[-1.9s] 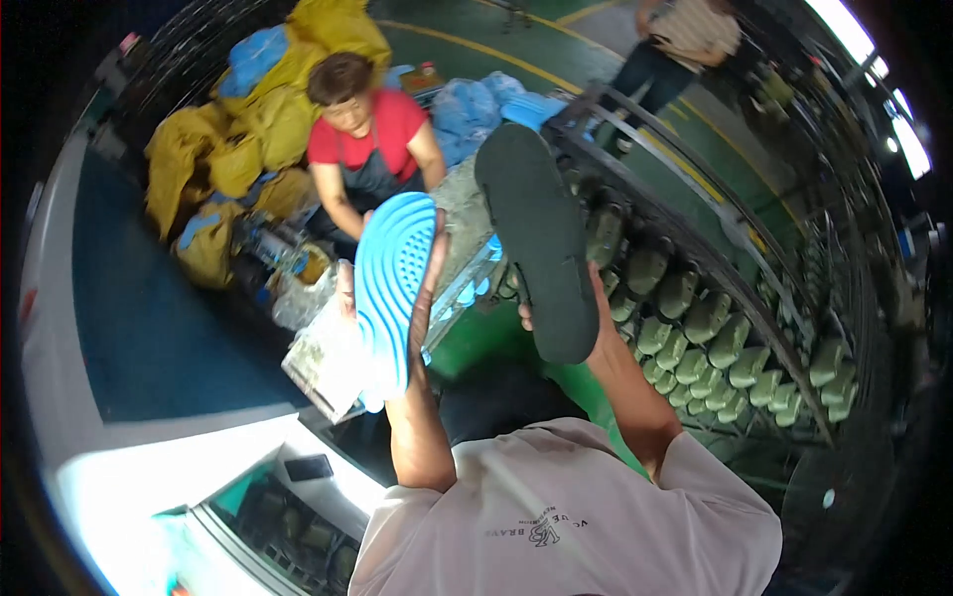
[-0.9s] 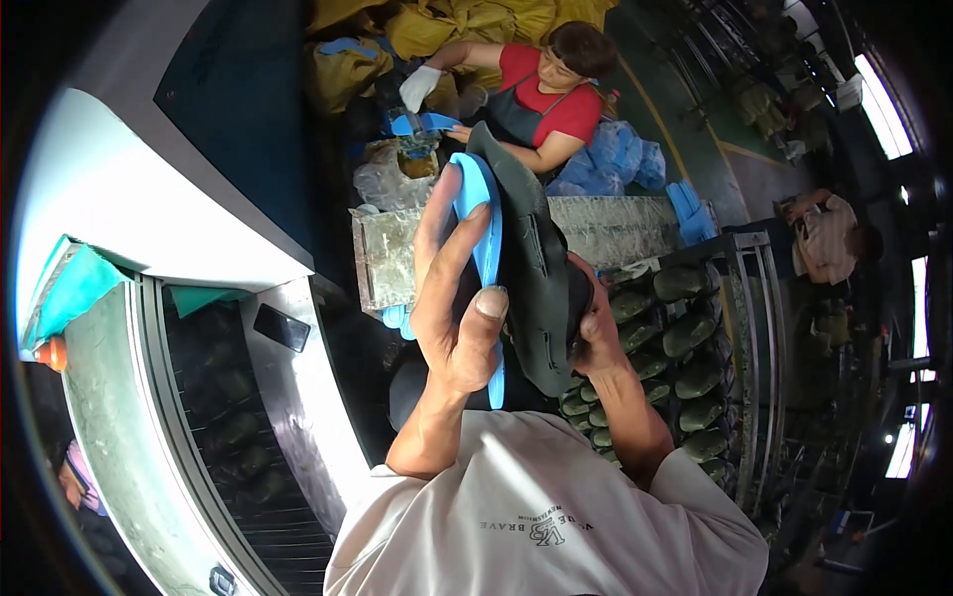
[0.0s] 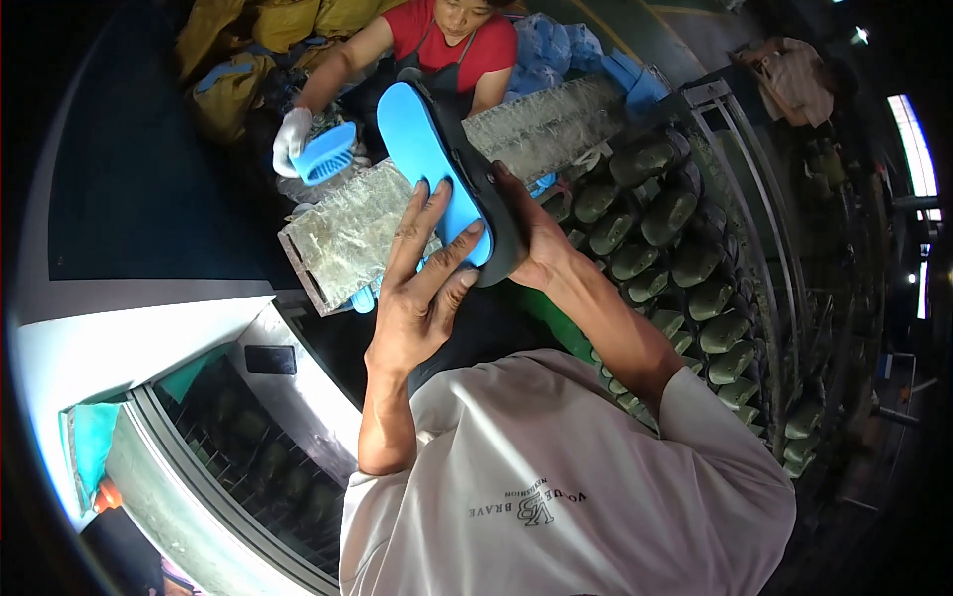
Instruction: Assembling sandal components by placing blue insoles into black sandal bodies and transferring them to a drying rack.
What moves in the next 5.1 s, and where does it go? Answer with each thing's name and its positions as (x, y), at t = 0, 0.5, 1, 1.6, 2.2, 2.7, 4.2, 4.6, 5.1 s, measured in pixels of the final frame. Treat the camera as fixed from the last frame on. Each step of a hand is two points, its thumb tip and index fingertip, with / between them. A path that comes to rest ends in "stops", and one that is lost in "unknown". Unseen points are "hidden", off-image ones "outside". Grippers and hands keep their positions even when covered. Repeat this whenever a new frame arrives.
blue insole: (433, 171) (396, 218) hidden hidden hidden hidden hidden hidden hidden
black sandal on green last: (479, 182) (445, 206) (299, 364) hidden hidden hidden hidden hidden hidden
black sandal on green last: hidden hidden hidden hidden hidden (792, 463) (788, 247) (801, 260) (599, 321)
left hand: (477, 275)/(480, 229) (462, 332)/(423, 257) (374, 369)/(315, 375) (332, 502)/(337, 511) (558, 332)/(567, 315) (696, 407)/(713, 407) (475, 327)/(481, 317) (390, 296)/(387, 290) (333, 258)/(328, 261)
right hand: (501, 169)/(458, 173) (463, 206)/(415, 227) (372, 389)/(350, 373) (428, 368)/(420, 361) (765, 370)/(773, 356) (801, 471)/(806, 479) (785, 219)/(811, 197) (831, 233)/(820, 223) (639, 351)/(609, 334)

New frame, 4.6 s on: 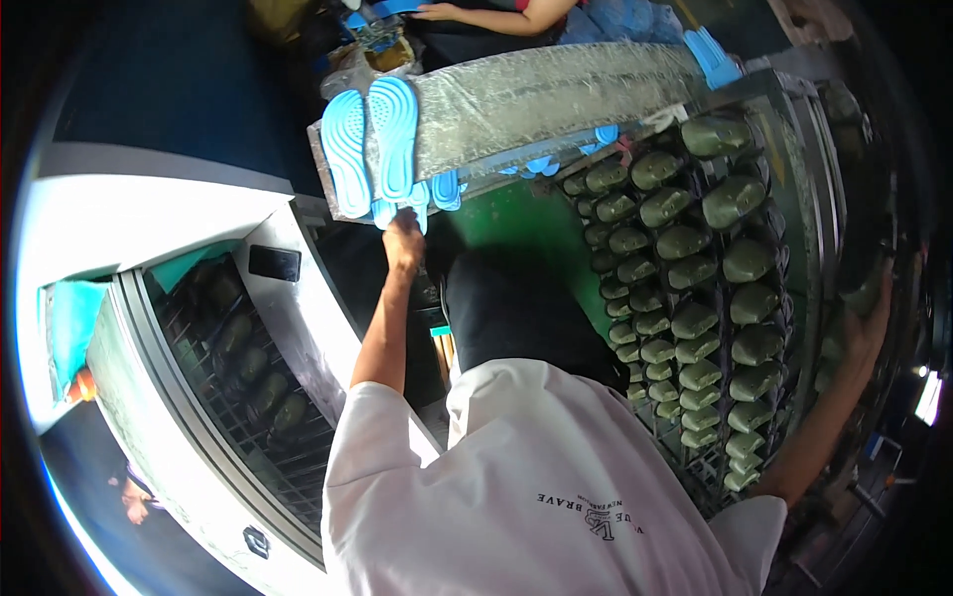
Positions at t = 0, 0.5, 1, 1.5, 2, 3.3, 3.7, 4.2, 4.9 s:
blue insole: hidden hidden hidden (464, 273) (465, 211) (616, 204) (623, 171) (563, 187) hidden
black sandal on green last: (855, 283) (637, 286) (635, 295) (625, 248) (622, 224) (644, 192) (660, 183) (602, 195) (369, 335)
left hand: (413, 219)/(412, 212) (360, 172)/(355, 175) (370, 169)/(368, 171) (432, 259)/(452, 227) (395, 200)/(441, 104) (619, 217)/(604, 120) (642, 307)/(651, 245) (619, 339)/(609, 263) (400, 363)/(356, 352)
right hand: (890, 265)/(878, 253) (676, 329)/(644, 304) (659, 322)/(638, 308) (666, 274)/(618, 261) (686, 269)/(613, 248) (690, 239)/(656, 180) (691, 199)/(645, 176) (630, 204)/(587, 198) (437, 382)/(410, 354)

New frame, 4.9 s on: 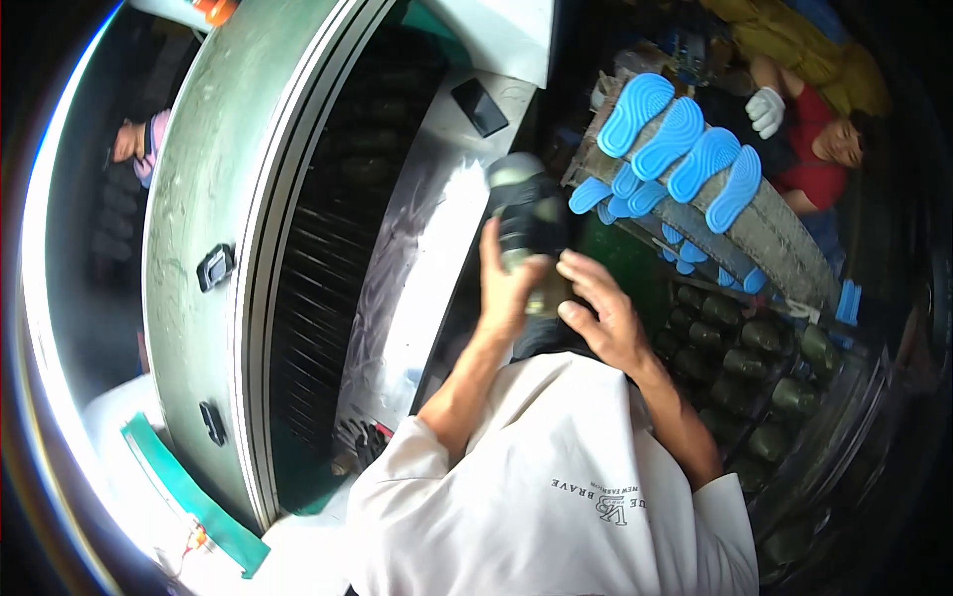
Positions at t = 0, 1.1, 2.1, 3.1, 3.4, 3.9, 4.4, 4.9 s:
blue insole: hidden hidden (671, 300) (809, 360) (798, 358) (794, 350) (789, 310) (806, 297)
black sandal on green last: hidden hidden (796, 473) (765, 372) (770, 360) (778, 372) (776, 350) (782, 352)
left hand: (541, 267)/(499, 226) (616, 163)/(619, 162) (680, 267)/(705, 273) (802, 382)/(826, 343) (817, 361)/(837, 322) (744, 396)/(768, 377) (786, 276)/(779, 276) (826, 267)/(828, 249)
right hand: (576, 306)/(571, 268) (798, 525)/(811, 543) (778, 513)/(785, 468) (763, 439)/(772, 372) (774, 400)/(776, 361) (777, 387)/(783, 358) (769, 397)/(761, 354) (788, 420)/(774, 357)

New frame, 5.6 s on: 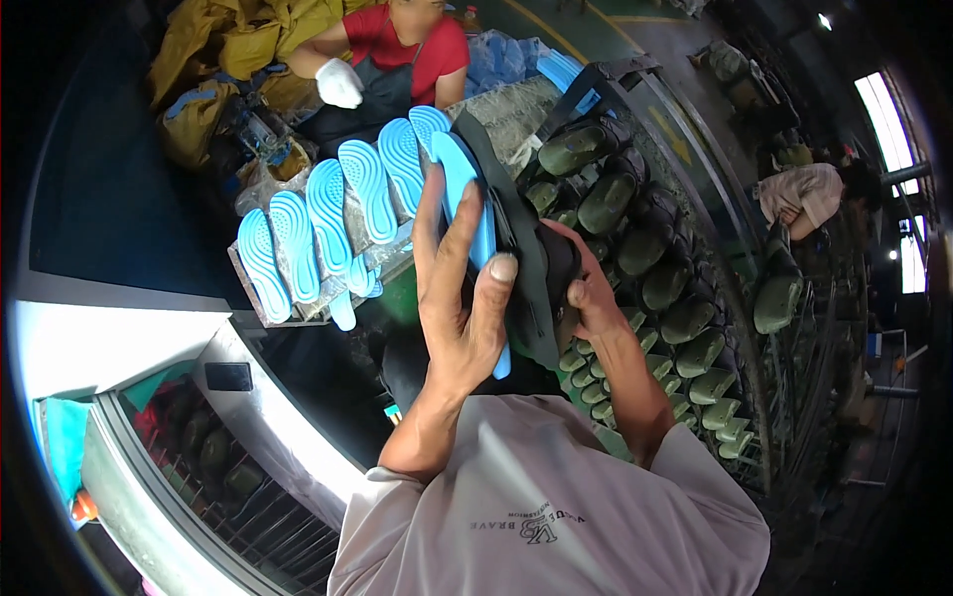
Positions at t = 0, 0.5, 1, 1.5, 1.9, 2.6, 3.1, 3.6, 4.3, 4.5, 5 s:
blue insole: (475, 238) (412, 230) (466, 223) (452, 251) (460, 223) (511, 189) (503, 187) (501, 223) (414, 262) (427, 199) (441, 189)
black sandal on green last: (524, 246) (524, 218) (517, 231) (515, 225) (509, 234) (550, 200) (540, 200) (547, 208) (530, 204) (518, 209) (516, 210)
left hand: (508, 261)/(478, 192) (351, 213)/(390, 151) (479, 266)/(465, 187) (433, 242)/(421, 183) (476, 255)/(453, 188) (508, 258)/(516, 199) (505, 296)/(523, 268) (501, 272)/(487, 260) (358, 267)/(378, 179) (454, 271)/(430, 189) (494, 253)/(446, 174)
right hand: (582, 292)/(538, 223) (591, 254)/(528, 232) (584, 283)/(542, 217) (586, 273)/(531, 222) (575, 278)/(531, 218) (576, 203)/(533, 199) (554, 207)/(523, 199) (584, 223)/(524, 206) (582, 232)/(518, 214) (586, 266)/(526, 206) (573, 262)/(525, 195)

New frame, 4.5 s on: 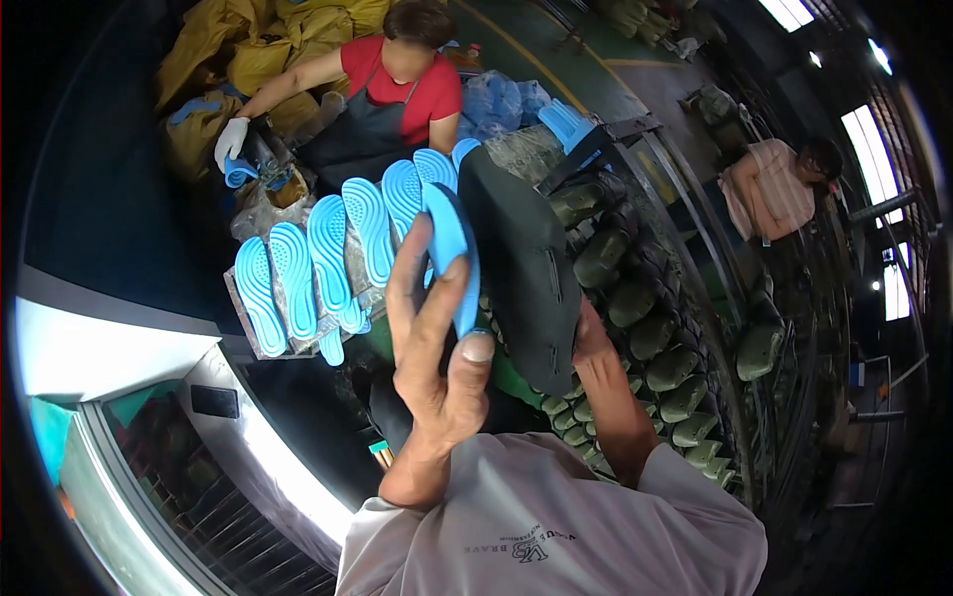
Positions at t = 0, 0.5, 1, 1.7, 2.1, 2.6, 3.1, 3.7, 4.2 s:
blue insole: (457, 271) (466, 259) (491, 235) (472, 244) (455, 328) hidden hidden hidden hidden
black sandal on green last: (523, 268) (521, 271) (529, 245) (505, 259) (487, 313) (302, 461) hidden hidden hidden
left hand: (481, 343)/(458, 260) (514, 324)/(472, 244) (505, 246)/(493, 195) (497, 322)/(494, 273) (455, 348)/(408, 267) (326, 473)/(294, 462) (242, 510)/(230, 516) (343, 306)/(338, 299) (332, 271)/(336, 268)
right hand: (585, 327)/(528, 264) (575, 324)/(528, 254) (562, 253)/(525, 239) (522, 260)/(486, 254) (526, 325)/(480, 292) (362, 486)/(339, 470) (477, 334)/(470, 315) (789, 351)/(810, 336) (764, 325)/(781, 326)

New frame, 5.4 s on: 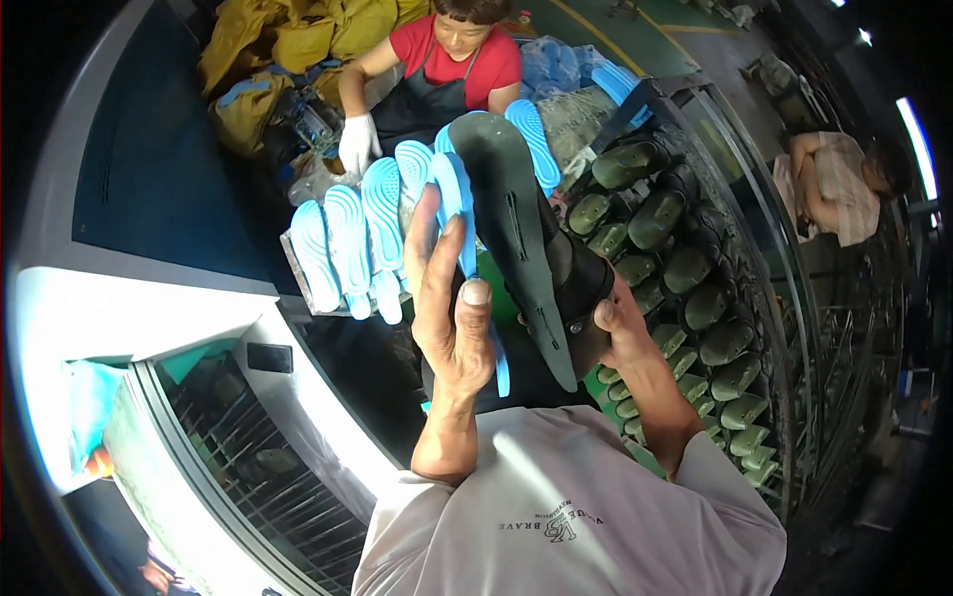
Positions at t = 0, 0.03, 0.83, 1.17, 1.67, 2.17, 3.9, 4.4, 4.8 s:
blue insole: (466, 253) (463, 252) (512, 196) (500, 204) (467, 219) (429, 236) hidden hidden hidden
black sandal on green last: (533, 250) (529, 249) (555, 211) (543, 217) (512, 234) (479, 238) hidden hidden hidden
blue insole: (314, 255) (314, 255) (314, 255) (314, 255) (314, 255) (314, 255) (314, 255) (316, 255) (295, 259)
black sandal on green last: (627, 164) (627, 164) (627, 164) (627, 164) (627, 164) (627, 164) (642, 173) (624, 199) (572, 227)
left hand: (483, 288)/(453, 214) (480, 288)/(450, 215) (530, 287)/(521, 220) (521, 315)/(519, 280) (483, 314)/(491, 296) (488, 342)/(490, 297) (280, 333)/(279, 324) (300, 252)/(305, 257) (268, 267)/(275, 259)
right hand: (605, 312)/(558, 255) (601, 311)/(556, 254) (588, 219)/(547, 212) (573, 216)/(533, 211) (543, 224)/(503, 221) (522, 247)/(476, 250) (634, 142)/(664, 156) (654, 201)/(643, 196) (611, 249)/(551, 248)

